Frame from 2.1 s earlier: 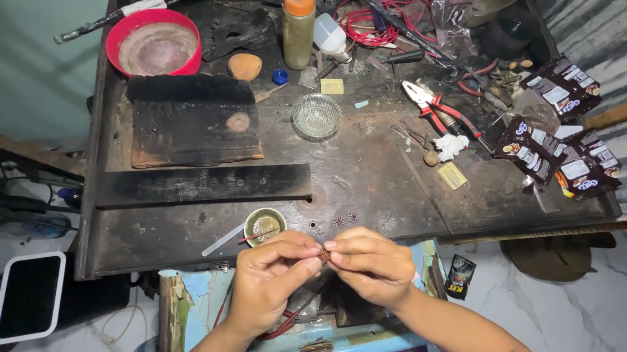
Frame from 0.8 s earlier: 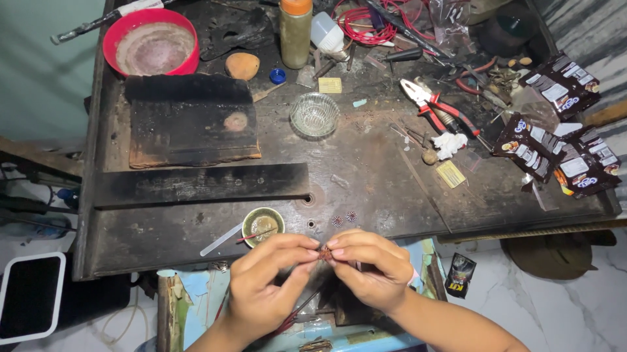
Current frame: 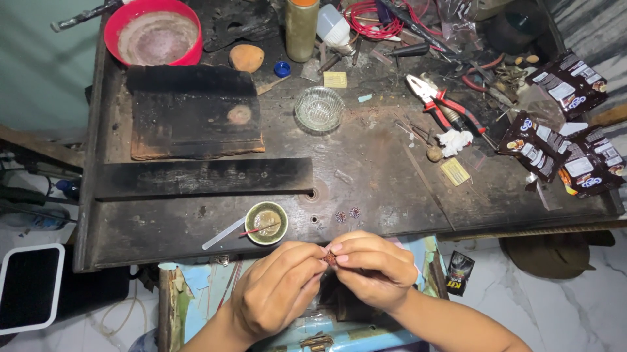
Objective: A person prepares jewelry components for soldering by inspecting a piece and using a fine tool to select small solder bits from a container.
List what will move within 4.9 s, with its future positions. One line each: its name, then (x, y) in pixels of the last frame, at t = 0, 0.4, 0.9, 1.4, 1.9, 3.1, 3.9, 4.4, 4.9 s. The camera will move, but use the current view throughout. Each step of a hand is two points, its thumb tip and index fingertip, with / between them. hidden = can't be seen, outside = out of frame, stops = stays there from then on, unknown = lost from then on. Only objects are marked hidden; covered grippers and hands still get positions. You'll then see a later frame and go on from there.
small copper filigree jewelry piece: (330, 258) (330, 259) (329, 260) (329, 259) (329, 258) (332, 258) (336, 223) (339, 232) (336, 232)
left hand: (320, 277)/(320, 264) (319, 274)/(322, 264) (318, 271)/(320, 263) (318, 269)/(320, 261) (318, 268)/(321, 260) (322, 268)/(322, 258) (325, 230)/(323, 222) (329, 240)/(328, 231) (324, 247)/(326, 236)
right hand: (331, 264)/(340, 259) (334, 265)/(341, 260) (334, 265)/(340, 260) (336, 266)/(339, 261) (336, 265)/(339, 258) (335, 260)/(342, 256) (336, 226)/(345, 219) (341, 238)/(349, 231) (338, 237)/(346, 232)

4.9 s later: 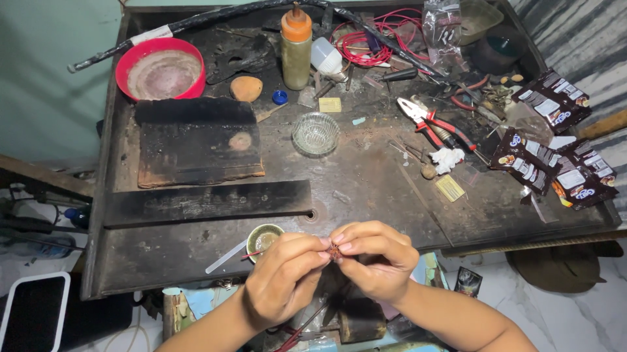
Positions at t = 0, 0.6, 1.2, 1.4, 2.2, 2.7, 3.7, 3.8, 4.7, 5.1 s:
left hand: (322, 266)/(323, 256) (321, 275)/(324, 259) (319, 273)/(322, 261) (319, 274)/(322, 262) (320, 267)/(323, 259) (320, 266)/(323, 256) (323, 269)/(322, 257) (323, 268)/(322, 256) (323, 249)/(322, 245) (324, 252)/(321, 247)
right hand: (335, 256)/(343, 251) (336, 257)/(343, 254) (341, 268)/(341, 257) (342, 269)/(342, 257) (339, 266)/(340, 254) (338, 263)/(339, 253) (335, 258)/(343, 251) (334, 256)/(342, 251) (337, 247)/(340, 243) (335, 248)/(340, 248)

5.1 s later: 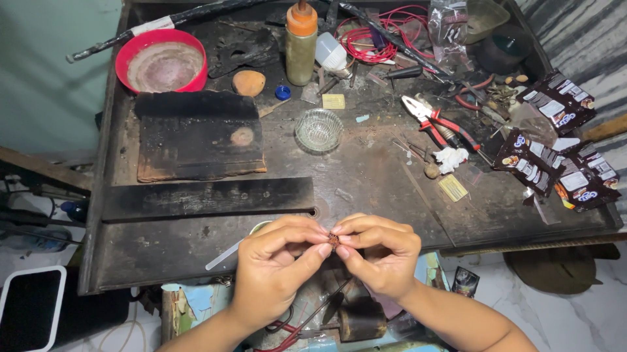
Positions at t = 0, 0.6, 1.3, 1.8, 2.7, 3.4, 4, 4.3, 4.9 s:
small copper filigree jewelry piece: (333, 241) (332, 242) (332, 242) (331, 240) (335, 241) (339, 247) (339, 255) stops
left hand: (328, 249)/(325, 244) (328, 248)/(325, 246) (328, 247)/(324, 247) (326, 248)/(325, 244) (324, 244)/(328, 240) (325, 250)/(328, 247) (326, 272)/(328, 258) (325, 271)/(329, 257) (325, 266)/(330, 255)
right hand: (339, 245)/(344, 246) (337, 248)/(342, 249) (336, 248)/(342, 249) (336, 245)/(341, 246) (339, 249)/(348, 244) (344, 252)/(350, 245) (342, 262)/(348, 252) stops

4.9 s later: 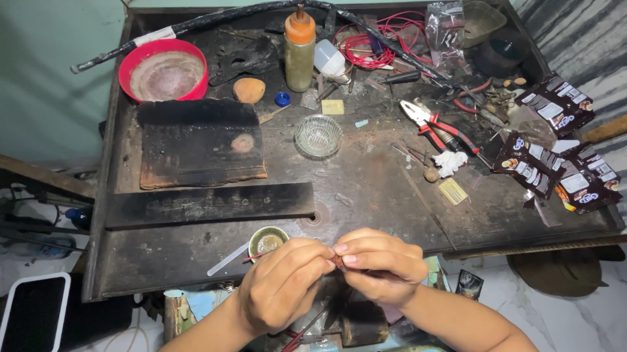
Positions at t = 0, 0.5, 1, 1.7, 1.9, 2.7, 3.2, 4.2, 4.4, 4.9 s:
small copper filigree jewelry piece: (338, 261) (336, 260) (340, 260) (339, 256) (339, 241) (339, 229) (326, 230) (301, 203) (310, 218) (302, 235)
left hand: (324, 271)/(329, 261) (325, 271)/(329, 261) (326, 277)/(330, 264) (326, 266)/(327, 258) (321, 260)/(318, 251) (305, 237)/(291, 207) (321, 239)/(322, 226) (304, 217)/(300, 199) (311, 232)/(307, 214) (301, 247)/(299, 232)
right hand: (342, 267)/(347, 259) (341, 265)/(347, 259) (341, 263)/(349, 258) (339, 257)/(349, 253) (341, 248)/(350, 243) (343, 233)/(347, 227) (332, 235)/(337, 225) (379, 186)/(372, 179) (386, 188)/(375, 185) (378, 189)/(374, 195)

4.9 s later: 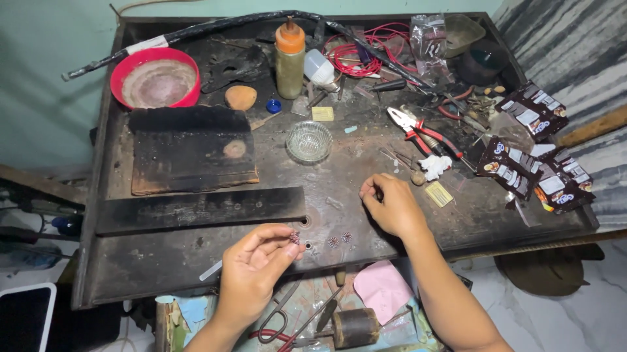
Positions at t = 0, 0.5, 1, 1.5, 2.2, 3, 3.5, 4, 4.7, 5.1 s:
small copper filigree jewelry piece: (295, 238) (302, 247) stops
left hand: (295, 250)/(292, 235) (303, 259)/(297, 243) (305, 264)/(299, 244) (306, 265)/(303, 247) (299, 259)/(294, 242) (297, 258)/(294, 241) (298, 259)/(295, 242) stops
right hand: (369, 193)/(365, 199) (325, 244)/(327, 241) (321, 252)/(317, 251) (319, 256)/(328, 251) (321, 251)/(317, 252) (321, 250)/(321, 248) (322, 255)/(330, 238) (319, 251)/(319, 249) (314, 256)/(326, 248) (313, 258)/(326, 248)

